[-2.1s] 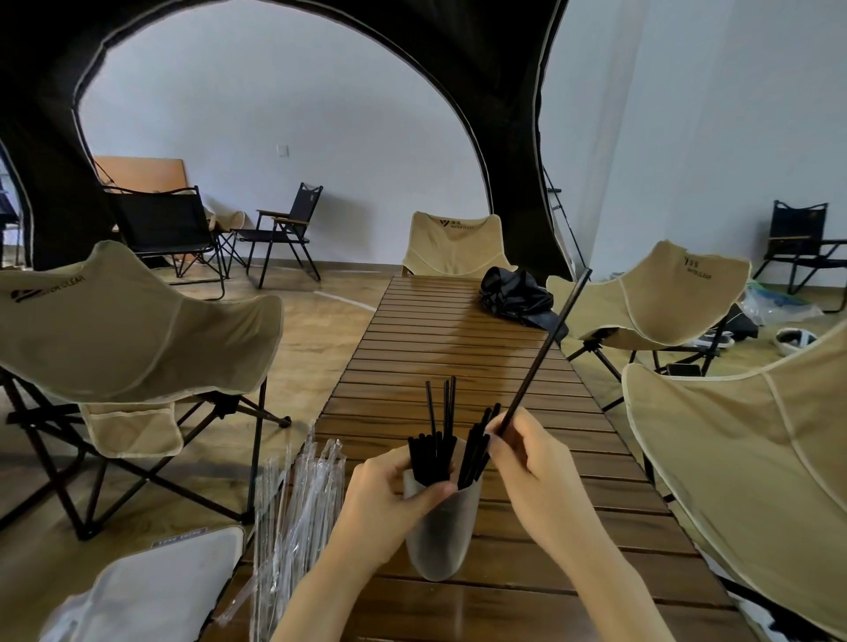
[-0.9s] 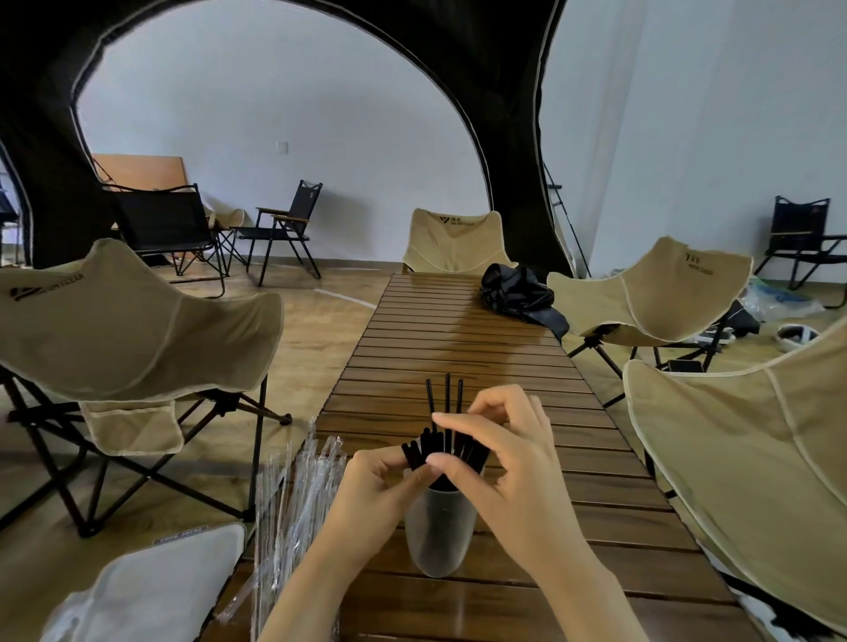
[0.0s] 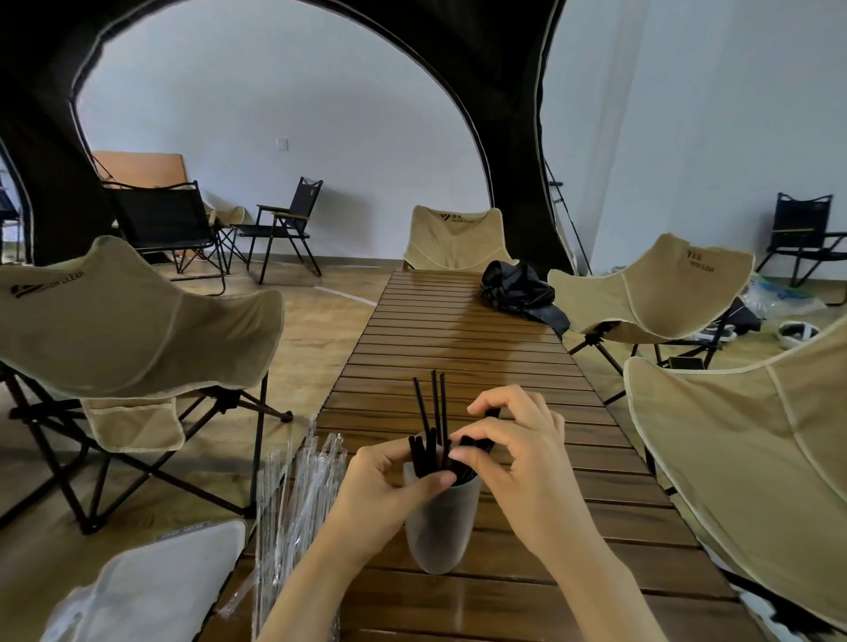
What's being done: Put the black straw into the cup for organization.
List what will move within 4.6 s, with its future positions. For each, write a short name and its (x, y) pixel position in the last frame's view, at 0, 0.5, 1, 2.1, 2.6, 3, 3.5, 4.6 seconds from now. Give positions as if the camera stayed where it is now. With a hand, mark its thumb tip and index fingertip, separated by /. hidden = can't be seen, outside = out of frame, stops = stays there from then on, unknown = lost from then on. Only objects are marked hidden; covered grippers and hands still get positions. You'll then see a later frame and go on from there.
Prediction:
left hand: (454, 476)/(458, 451) (448, 470)/(455, 447) (448, 471)/(456, 451) (446, 468)/(454, 447) (452, 466)/(458, 450) (451, 473)/(460, 450) (452, 479)/(462, 465) (439, 467)/(457, 449)
right hand: (452, 445)/(450, 441) (454, 440)/(444, 429) (452, 435)/(450, 440) (457, 438)/(456, 435) (458, 442)/(457, 436) (435, 461)/(438, 428) (426, 453)/(421, 438) (455, 474)/(486, 384)

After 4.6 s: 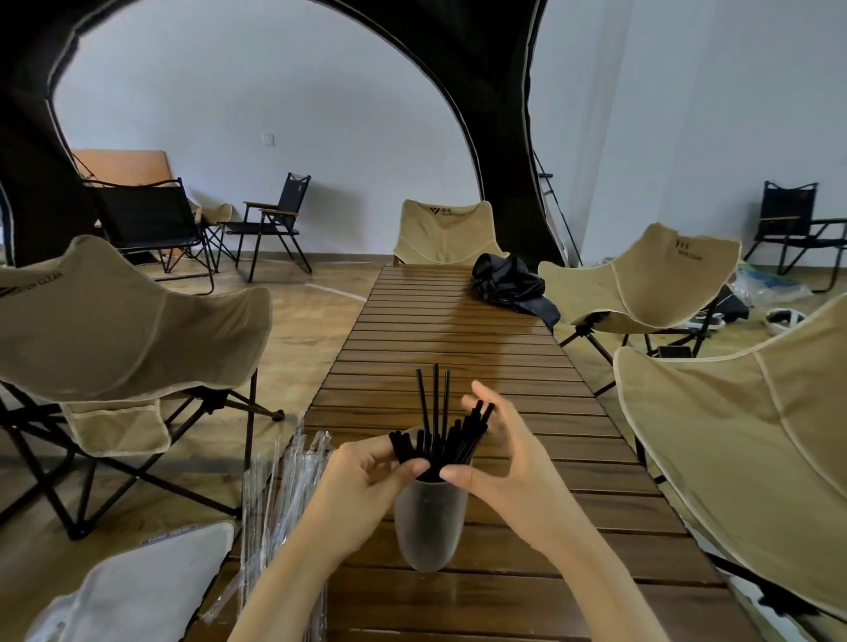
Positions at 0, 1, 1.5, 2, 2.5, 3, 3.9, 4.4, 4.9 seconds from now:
bunch of black straws: (435, 453) (433, 454) (426, 464) (429, 463) (431, 461) (433, 462) (426, 456) (432, 457) (439, 470)
left hand: (423, 463)/(441, 445) (441, 471)/(444, 446) (421, 474)/(434, 456) (443, 484)/(445, 456) (413, 425)/(448, 445) (426, 435)/(453, 445) (456, 472)/(442, 427) (457, 477)/(441, 433) (458, 500)/(445, 427)
right hand: (439, 470)/(469, 378) (445, 463)/(440, 440) (441, 468)/(433, 454) (443, 470)/(436, 438) (456, 431)/(428, 429) (440, 437)/(424, 435) (449, 415)/(423, 436) (484, 410)/(442, 422) (467, 411)/(435, 430)

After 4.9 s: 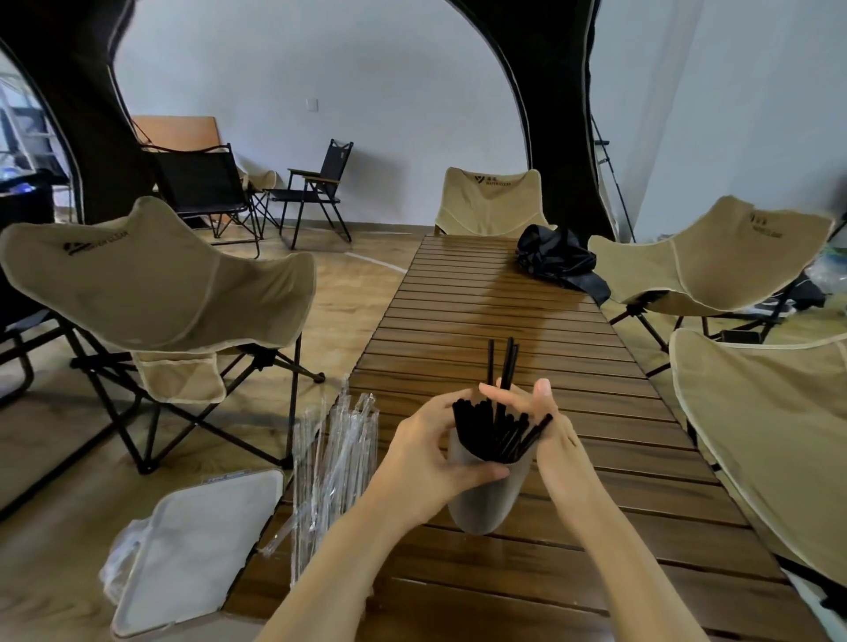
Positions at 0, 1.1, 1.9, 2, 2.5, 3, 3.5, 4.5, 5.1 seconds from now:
black straw: hidden (532, 406) (561, 388) (586, 375) (587, 375) (580, 343) (518, 410) hidden hidden
bunch of black straws: (492, 436) (492, 413) (491, 420) (491, 421) (490, 419) (483, 419) (480, 419) (471, 415) (470, 413)
left hand: (512, 467)/(501, 394) (506, 440)/(492, 387) (500, 455)/(481, 392) (499, 454)/(479, 393) (498, 457)/(479, 396) (494, 460)/(476, 397) (490, 446)/(463, 388) (495, 443)/(454, 374) (498, 441)/(460, 377)
right hand: (524, 379)/(489, 396) (535, 410)/(519, 391) (565, 378)/(586, 369) (584, 370)/(588, 361) (652, 377)/(655, 359) (519, 409)/(507, 404) (555, 365)/(558, 308) (488, 399)/(472, 405) (485, 390)/(475, 418)

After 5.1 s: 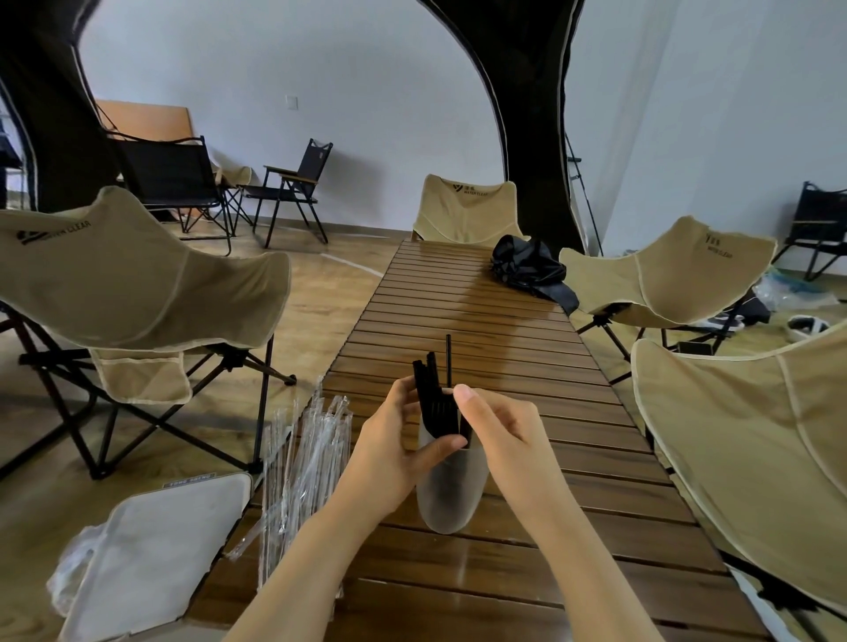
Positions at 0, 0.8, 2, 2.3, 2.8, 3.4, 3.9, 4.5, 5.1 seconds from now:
bunch of black straws: (443, 416) (443, 414) (443, 411) (448, 416) (452, 419) (445, 423) (450, 425) (504, 420) (483, 420)
left hand: (469, 443)/(434, 380) (454, 412)/(426, 355) (445, 400)/(428, 351) (455, 409)/(464, 374) (466, 416)/(462, 383) (465, 482)/(451, 395) (463, 484)/(460, 409) (460, 492)/(448, 404) (461, 499)/(443, 406)
right hand: (459, 394)/(448, 420) (471, 425)/(448, 397) (440, 421)/(433, 409) (432, 422)/(434, 403) (431, 432)/(435, 400) (448, 469)/(466, 382) (424, 420)/(434, 378) (498, 397)/(491, 396) (468, 399)/(499, 338)

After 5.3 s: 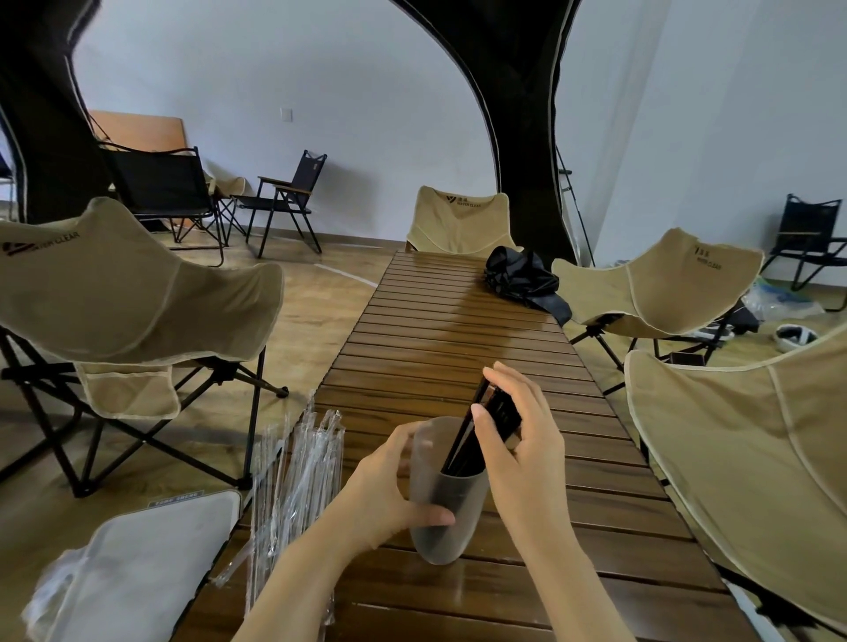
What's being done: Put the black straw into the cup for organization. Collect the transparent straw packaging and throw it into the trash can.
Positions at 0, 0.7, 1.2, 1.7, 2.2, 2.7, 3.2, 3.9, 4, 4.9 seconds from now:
frosted plastic cup: (447, 495) (447, 495) (449, 496) (456, 482) stops
bunch of transparent straw wrappers: (295, 496) (295, 496) (295, 496) (295, 496) (295, 496) (294, 539) (299, 526) (320, 537) (324, 538) (319, 522)
left hand: (456, 518)/(436, 423) (453, 521)/(432, 436) (475, 518)/(432, 418) (484, 500)/(430, 421) (474, 513)/(421, 413) (298, 496)/(300, 464) (267, 513)/(277, 468) (339, 497)/(300, 483) (342, 508)/(302, 488) (323, 515)/(305, 504)
right hand: (474, 407)/(484, 365) (486, 403)/(476, 388) (477, 404)/(466, 404) (481, 401)/(508, 350) (512, 397)/(557, 347) (400, 489)/(386, 456) (313, 545)/(322, 498) (325, 544)/(329, 512) (343, 539)/(335, 514) (385, 531)/(374, 508)

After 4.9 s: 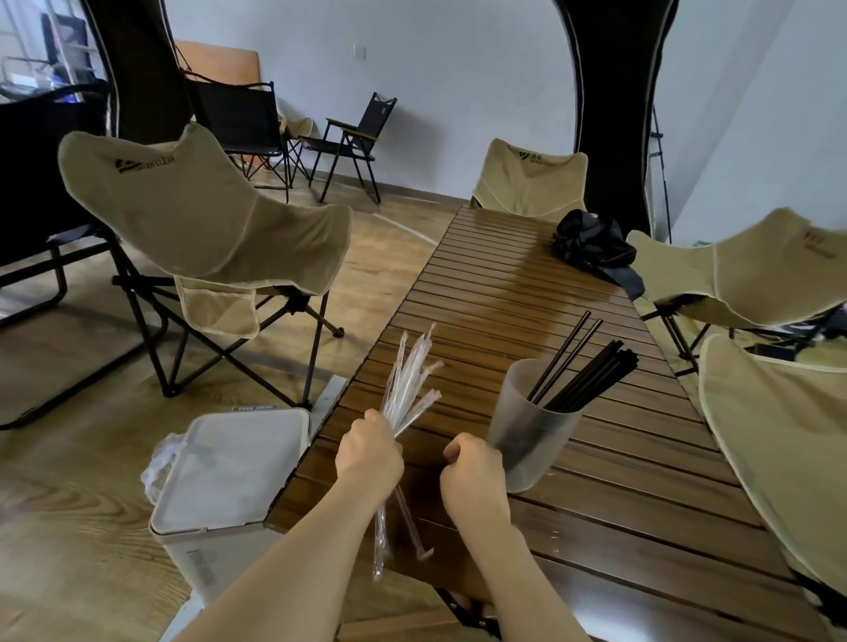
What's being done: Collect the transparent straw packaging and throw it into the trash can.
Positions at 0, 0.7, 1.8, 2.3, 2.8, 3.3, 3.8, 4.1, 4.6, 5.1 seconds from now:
bunch of transparent straw wrappers: (389, 446) (374, 406) (392, 376) (405, 376) (372, 370) (360, 374) (358, 396) (376, 417) (402, 460) (406, 447)
left hand: (395, 439)/(379, 427) (380, 409)/(372, 408) (416, 377)/(411, 382) (414, 357)/(406, 348) (369, 361)/(347, 371) (372, 343)/(357, 380) (375, 390)/(380, 413) (396, 417)/(390, 436) (396, 519)/(410, 489) (416, 446)/(406, 480)
right hand: (454, 462)/(444, 441) (427, 434)/(427, 384) (414, 417)/(419, 416) (410, 400)/(408, 405) (443, 416)/(462, 356) (438, 414)/(455, 339) (401, 449)/(393, 444) (418, 443)/(424, 395) (412, 418)/(431, 420) (425, 410)/(433, 411)

